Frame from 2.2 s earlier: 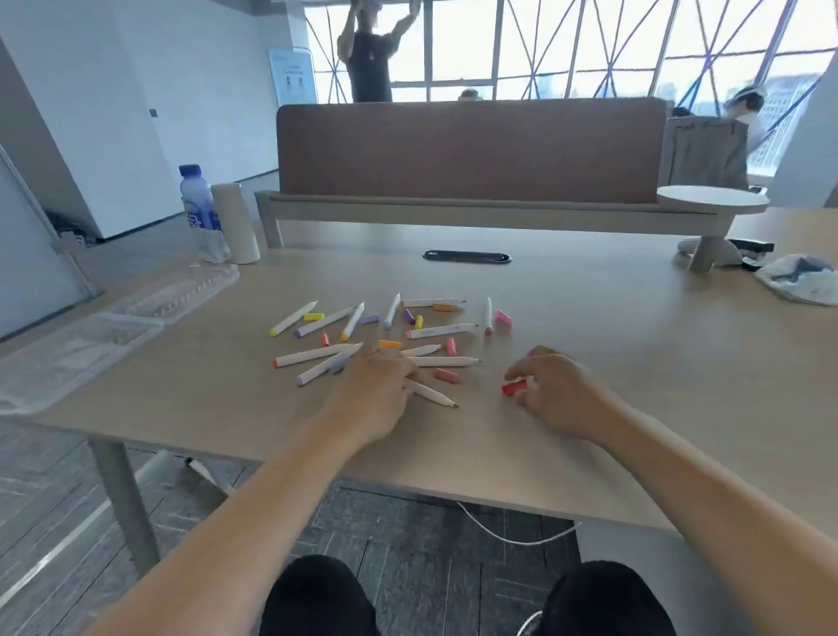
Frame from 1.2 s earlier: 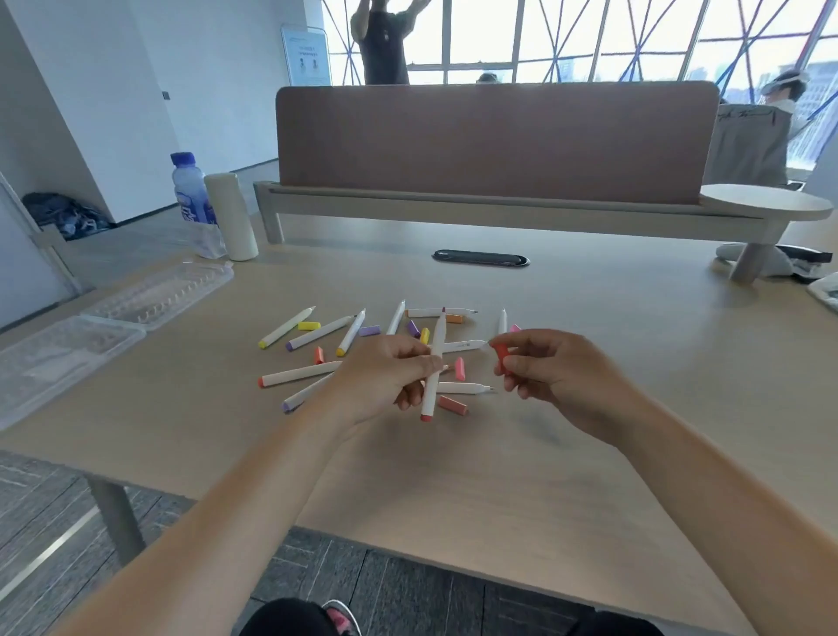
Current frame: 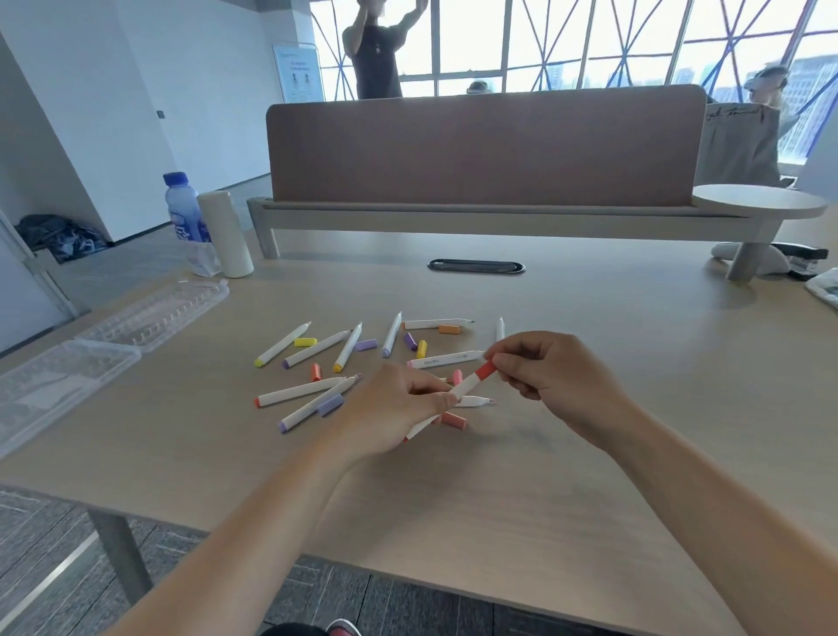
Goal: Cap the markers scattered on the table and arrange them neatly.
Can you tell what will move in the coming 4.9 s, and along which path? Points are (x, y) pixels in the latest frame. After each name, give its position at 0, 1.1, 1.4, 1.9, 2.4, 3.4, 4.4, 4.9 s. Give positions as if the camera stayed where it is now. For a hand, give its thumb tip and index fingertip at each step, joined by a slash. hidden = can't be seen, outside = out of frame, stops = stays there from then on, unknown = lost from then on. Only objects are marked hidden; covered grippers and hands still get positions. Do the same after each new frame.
white marker with red end: (443, 404) (523, 418) (516, 418) (505, 433) stops
red marker cap: (486, 370) (549, 384) (540, 388) hidden hidden hidden hidden hidden
white marker with coral pink end: (470, 401) (470, 401) (470, 401) (438, 389) (405, 379) (417, 376) (430, 402) (433, 397)
coral pink marker cap: (457, 376) (457, 376) (457, 376) (457, 376) (457, 376) (471, 394) (467, 363) (467, 352)
left hand: (457, 388)/(465, 396) (433, 379)/(441, 377) (427, 388)/(437, 380) (424, 401)/(431, 398) (407, 379)/(413, 390) (426, 374)/(422, 389) (434, 400)/(438, 397) (436, 390)/(443, 399)
right hand: (499, 358)/(487, 360) (550, 371)/(546, 384) (539, 372)/(540, 380) (479, 403)/(480, 403) (451, 390)/(472, 409) (474, 392)/(485, 401) (480, 352)/(468, 357) (473, 342)/(458, 339)

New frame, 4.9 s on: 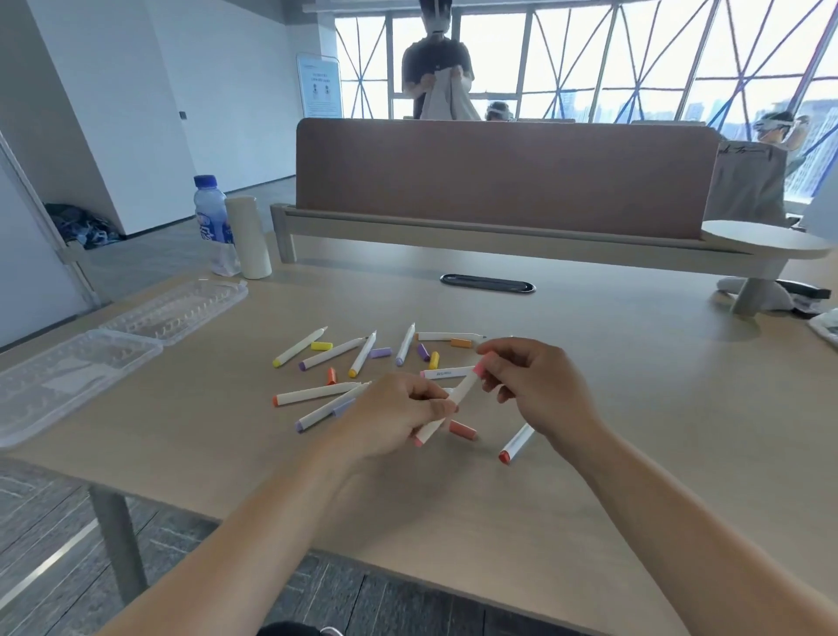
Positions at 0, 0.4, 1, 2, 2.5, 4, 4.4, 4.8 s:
white marker with coral pink end: (448, 407) (485, 416) (500, 439) stops
coral pink marker cap: (483, 366) (513, 378) hidden (529, 401) stops
white marker with orange end: (443, 393) (443, 393) (443, 393) (349, 367) (336, 376) (428, 414) (439, 424) (493, 408)
orange marker cap: hidden hidden (403, 387) (403, 387) (401, 391) (467, 373) (469, 385) (519, 370)
left hand: (451, 401)/(457, 409) (423, 383)/(438, 388) (394, 371)/(411, 372) (357, 374)/(361, 386) (346, 381)/(342, 388) (431, 405)/(441, 410) (446, 408)/(455, 422) (458, 375)/(468, 387)
right hand: (489, 357)/(475, 353) (520, 366)/(513, 369) (498, 377)/(499, 385) (419, 375)/(416, 384) (397, 385)/(406, 391) (472, 355)/(471, 361) (472, 372)/(481, 378) (521, 358)/(526, 358)

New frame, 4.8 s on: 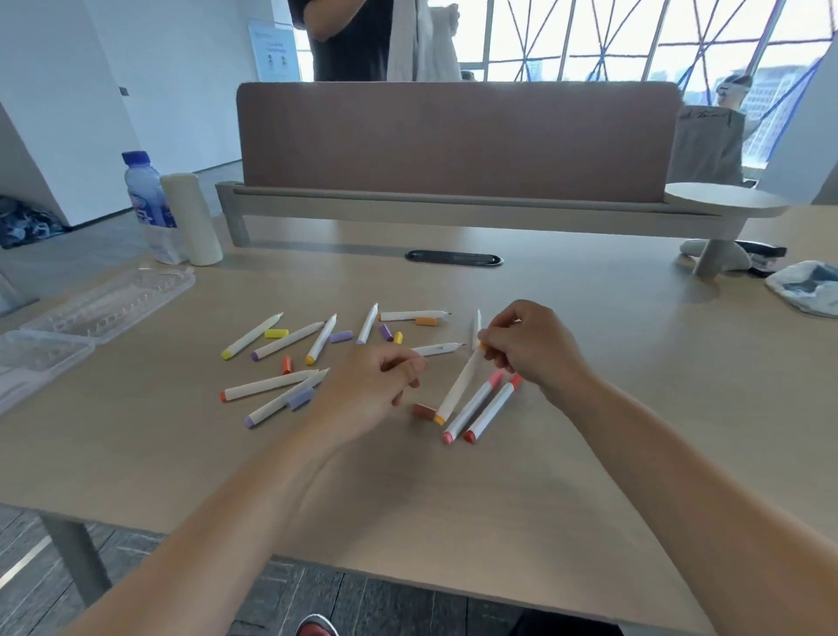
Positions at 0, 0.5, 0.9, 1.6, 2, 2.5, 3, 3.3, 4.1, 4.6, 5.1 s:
orange marker cap: (483, 346) (488, 366) stops
white marker with brown end: (477, 328) (477, 328) (477, 328) (484, 319) (468, 309) (393, 355) (381, 359) (412, 367) (423, 368) (425, 371) (429, 372)
reddish brown marker cap: (424, 412) (424, 412) (424, 412) (424, 412) (424, 412) (425, 410) (443, 364) (454, 337) (489, 324) (476, 334) (466, 340)
left hand: (417, 356)/(429, 367) (401, 351)/(415, 360) (429, 321)/(435, 326) (488, 326)/(472, 329) (464, 314)/(464, 320) (390, 360)/(394, 358) (371, 363)/(381, 359) (398, 373)/(409, 367) (412, 375)/(420, 365) (413, 376)/(421, 369) (415, 370)/(428, 368)
right hand: (485, 333)/(490, 333) (491, 339)/(500, 352) (505, 314)/(505, 330) (515, 320)/(518, 333) (511, 318)/(514, 334) (420, 402)/(433, 406) (425, 368)/(431, 371) (465, 335)/(452, 336) (490, 324)/(481, 321) (483, 326)/(474, 334) (476, 329)/(472, 334)

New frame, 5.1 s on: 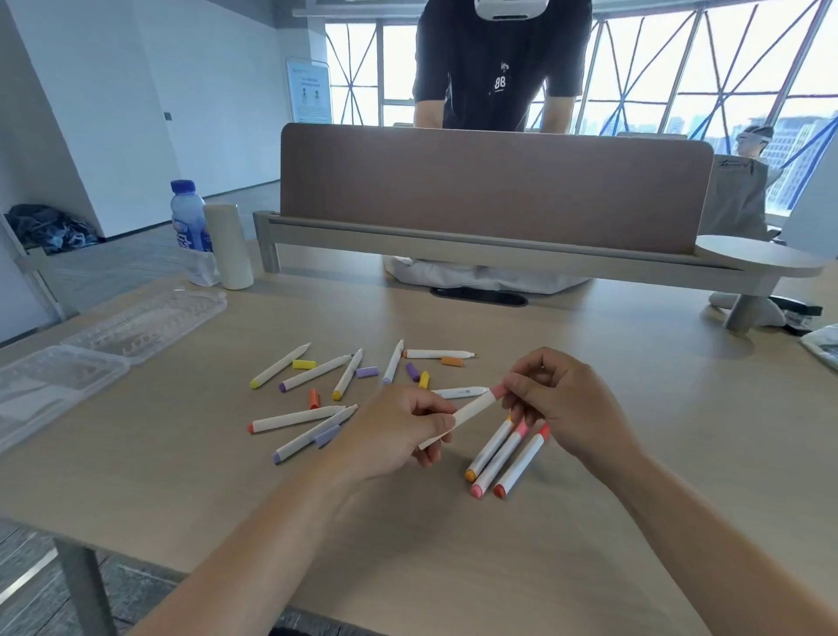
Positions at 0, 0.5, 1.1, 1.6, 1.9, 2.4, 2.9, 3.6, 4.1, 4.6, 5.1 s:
white marker with brown end: (458, 418) (459, 423) (471, 438) stops
reddish brown marker cap: (499, 389) (495, 386) (508, 411) stops
white marker with light pink end: (458, 392) (458, 392) (458, 392) (466, 389) (469, 373) (448, 361) (440, 395) (443, 417) (441, 422) (453, 417) (417, 437)
light pink marker cap: (522, 379) (522, 379) (522, 379) (522, 379) (522, 379) (515, 379) (503, 366) (481, 380) (476, 380) (493, 387) (492, 392)
left hand: (447, 417)/(460, 416) (452, 417)/(465, 420) (421, 372)/(433, 375) (441, 388)/(445, 390) (445, 392)/(451, 405) (445, 378)/(447, 380) (432, 407)/(441, 411) (438, 422)/(449, 422) (442, 420)/(451, 429) (396, 380)/(405, 390) (305, 393)/(316, 407)
right hand: (510, 380)/(506, 385) (504, 373)/(501, 382) (510, 374)/(511, 386) (528, 355)/(524, 377) (539, 360)/(534, 382) (508, 375)/(524, 387) (512, 360)/(498, 364) (494, 365)/(480, 365) (485, 369)/(472, 367) (500, 375)/(489, 382) (420, 377)/(420, 395)

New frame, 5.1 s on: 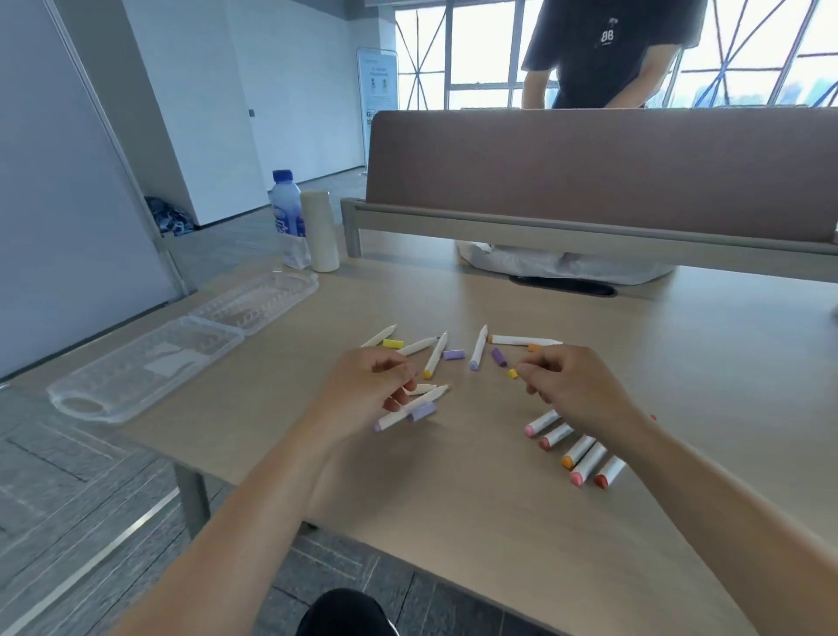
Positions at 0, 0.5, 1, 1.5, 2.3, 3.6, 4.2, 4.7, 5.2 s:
white marker with lavender end: (411, 408) (418, 402) (387, 362) (389, 362) (417, 348) (460, 393) (465, 406) (508, 388) (528, 415)
lavender marker cap: (454, 354) (454, 354) (454, 354) (454, 354) (454, 354) (512, 341) (502, 363) (543, 355) (567, 391)
pale blue marker cap: (423, 412) (423, 412) (423, 412) (428, 411) (468, 393) stops
left hand: (405, 369)/(416, 382) (423, 407)/(398, 417) (389, 381)/(396, 384) (392, 381)/(398, 369) (417, 370)/(421, 358) (465, 397)/(472, 402) (469, 402)/(471, 409) (476, 370)/(480, 379) (456, 366)/(464, 371)
right hand: (518, 360)/(516, 378) (475, 359)/(476, 376) (449, 388)/(442, 389) (421, 408)/(436, 415) (462, 361)/(462, 369) (525, 331)/(517, 335) (513, 352)/(505, 358) (552, 345)/(543, 353) (573, 357)/(568, 367)

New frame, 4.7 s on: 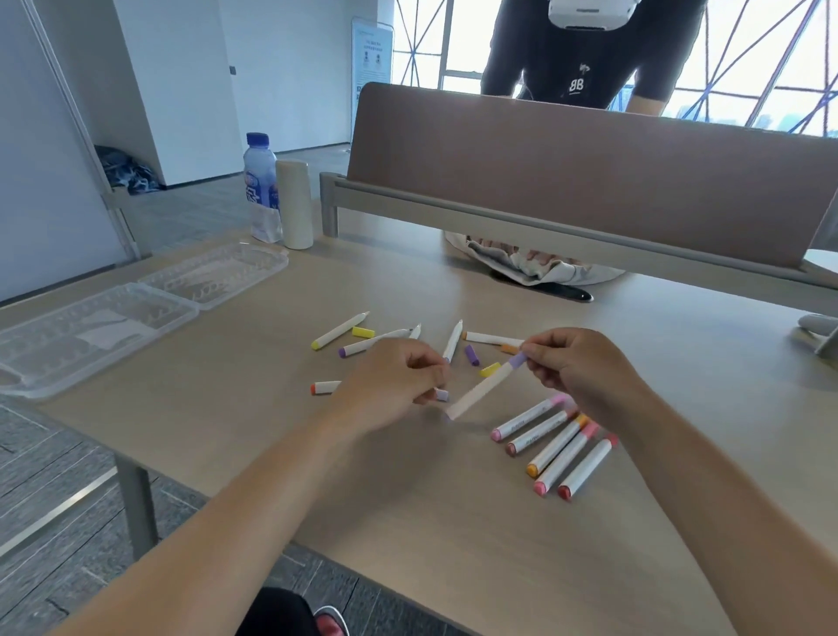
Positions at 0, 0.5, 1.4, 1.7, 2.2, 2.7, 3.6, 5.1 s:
white marker with lavender end: (479, 391) (495, 423) stops
lavender marker cap: (517, 358) (538, 397) (538, 397) (538, 397) (538, 397) (538, 397) (538, 397) hidden
white marker with pale blue end: (453, 341) (453, 341) (454, 328) (426, 316) (417, 352) (446, 381) (474, 395) (477, 418)
pale blue marker cap: (441, 393) (441, 393) (441, 393) (441, 393) (454, 363) (492, 335) (512, 359) hidden
white marker with orange-red end: (326, 387) (326, 387) (326, 387) (326, 387) (326, 387) (326, 387) (326, 387) (373, 379)
left hand: (448, 369)/(452, 380) (427, 363)/(435, 369) (447, 342)/(442, 342) (414, 341)/(413, 348) (411, 371)/(412, 368) (433, 395)/(440, 394) (470, 388)/(474, 406) (359, 382)/(354, 386)
right hand: (528, 349)/(518, 356) (548, 363)/(541, 372) (508, 332)/(506, 347) (448, 373)/(453, 377) (449, 362)/(460, 371) (505, 328)/(499, 331) (521, 346)/(513, 351) (430, 331)/(424, 346)

